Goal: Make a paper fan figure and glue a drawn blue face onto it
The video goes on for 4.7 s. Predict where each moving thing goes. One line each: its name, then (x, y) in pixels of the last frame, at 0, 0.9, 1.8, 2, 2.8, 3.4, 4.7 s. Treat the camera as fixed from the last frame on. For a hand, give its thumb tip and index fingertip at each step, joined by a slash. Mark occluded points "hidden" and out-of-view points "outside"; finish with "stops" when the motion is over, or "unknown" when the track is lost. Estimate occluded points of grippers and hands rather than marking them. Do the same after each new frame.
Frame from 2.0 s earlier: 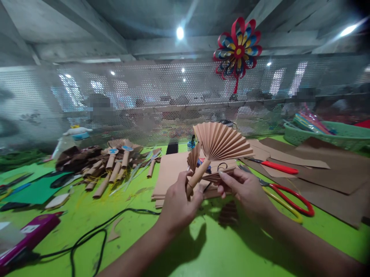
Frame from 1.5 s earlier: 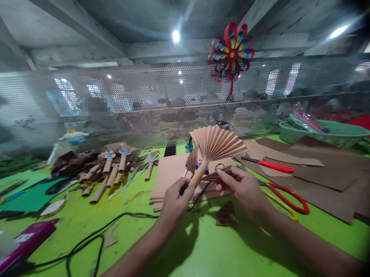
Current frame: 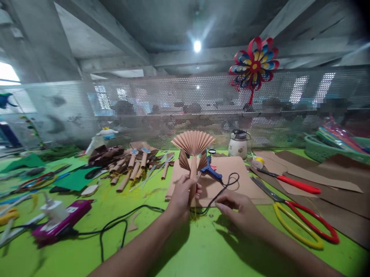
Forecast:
pleated brown paper fan figure: (194, 158) (140, 119) (178, 166) (181, 168) (189, 166) stops
left hand: (198, 182)/(195, 182) (137, 144)/(140, 146) (177, 180)/(173, 177) (178, 181)/(175, 178) (181, 162)/(181, 163) (211, 183)/(203, 199) (220, 199)/(216, 210)
right hand: (217, 205)/(216, 208) (219, 205)/(217, 209) (219, 202)/(218, 206) (219, 202)/(218, 206) (217, 202)/(216, 204) (218, 200)/(216, 202) (221, 195)/(219, 200)

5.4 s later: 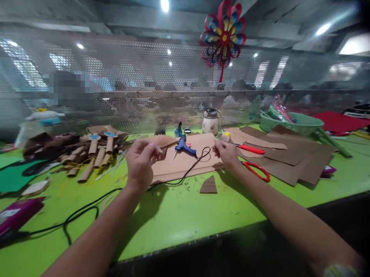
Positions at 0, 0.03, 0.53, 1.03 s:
left hand: (157, 145)/(155, 149) (156, 145)/(154, 149) (170, 157)/(166, 165) (131, 154)/(125, 173)
right hand: (216, 138)/(214, 149) (215, 139)/(214, 149) (211, 148)/(214, 153) unknown

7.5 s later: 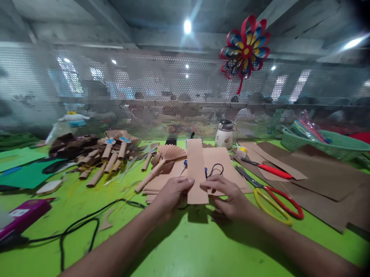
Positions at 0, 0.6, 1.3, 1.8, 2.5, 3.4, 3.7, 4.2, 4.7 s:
left hand: (199, 180)/(202, 188) (204, 189)/(208, 192) (198, 176)/(209, 182) (208, 189)/(207, 189) (208, 187)/(208, 188) (212, 194)/(209, 201) stops
right hand: (214, 198)/(200, 189) (211, 190)/(211, 195) (210, 186)/(216, 196) (207, 188)/(216, 198) (206, 186)/(213, 200) (207, 186)/(216, 199) (207, 187)/(214, 199) (206, 192)/(213, 199) (206, 191)/(211, 196)

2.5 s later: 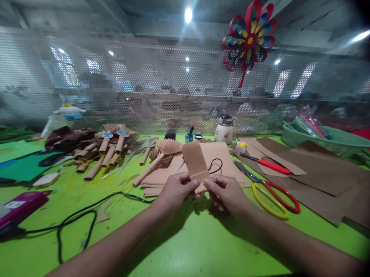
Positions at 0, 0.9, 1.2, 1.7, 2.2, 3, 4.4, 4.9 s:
tan paper strip: (196, 165) (198, 165) (198, 166) (199, 166) (199, 164) (198, 162) (209, 163) (209, 167)
left hand: (206, 181)/(206, 182) (209, 188)/(207, 194) (210, 189)/(207, 193) (210, 191)/(208, 194) (210, 190)/(206, 193) (206, 187)/(203, 191) (201, 188)/(205, 180) (200, 180)/(201, 179)
right hand: (204, 180)/(210, 193) (205, 180)/(214, 193) (204, 181)/(212, 193) (203, 186)/(210, 193) (204, 185)/(209, 190) (212, 175)/(213, 195) (206, 194)/(198, 176) (209, 184)/(203, 174)

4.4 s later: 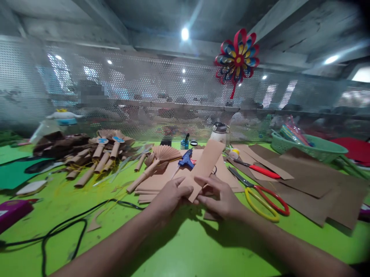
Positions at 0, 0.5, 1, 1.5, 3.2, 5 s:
tan paper strip: (204, 168) (204, 171) (196, 172) (196, 160) (209, 160) (240, 169)
red and yellow handled scissors: (257, 194) (257, 194) (253, 191) (259, 190) hidden (264, 177)
left hand: (196, 192)/(200, 184) (195, 184)/(196, 183) (189, 183)/(190, 183) (186, 178)/(191, 177) (200, 183)/(203, 184) (195, 184)/(198, 187)
right hand: (201, 198)/(194, 180) (204, 188)/(198, 178) (255, 193)/(248, 189) (267, 198)/(258, 189) unknown

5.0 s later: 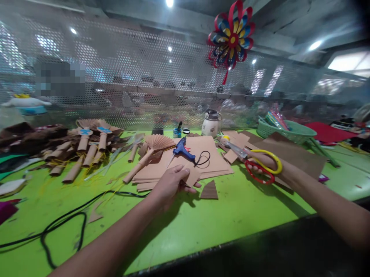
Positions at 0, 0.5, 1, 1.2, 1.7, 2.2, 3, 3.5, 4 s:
small tan paper piece: (192, 176) (193, 177) (198, 173) (196, 168) (201, 178) (203, 181) (201, 180) stops
red and yellow handled scissors: (252, 160) (249, 165) (241, 172) stops
left hand: (192, 170)/(195, 173) (196, 178)/(197, 176) (200, 173)/(201, 178) (199, 174)/(199, 172) (196, 183)/(203, 175) (206, 179)/(202, 183) (204, 177)/(204, 183) (203, 174)/(194, 185) (204, 172)/(192, 184)
right hand: (244, 150)/(248, 165) (241, 165)/(245, 169) (212, 175)/(208, 174) (197, 176)/(199, 172) (204, 178)/(204, 176) (205, 180)/(202, 178) (202, 174)/(202, 178) (205, 174)/(197, 174) (207, 179)/(198, 175)

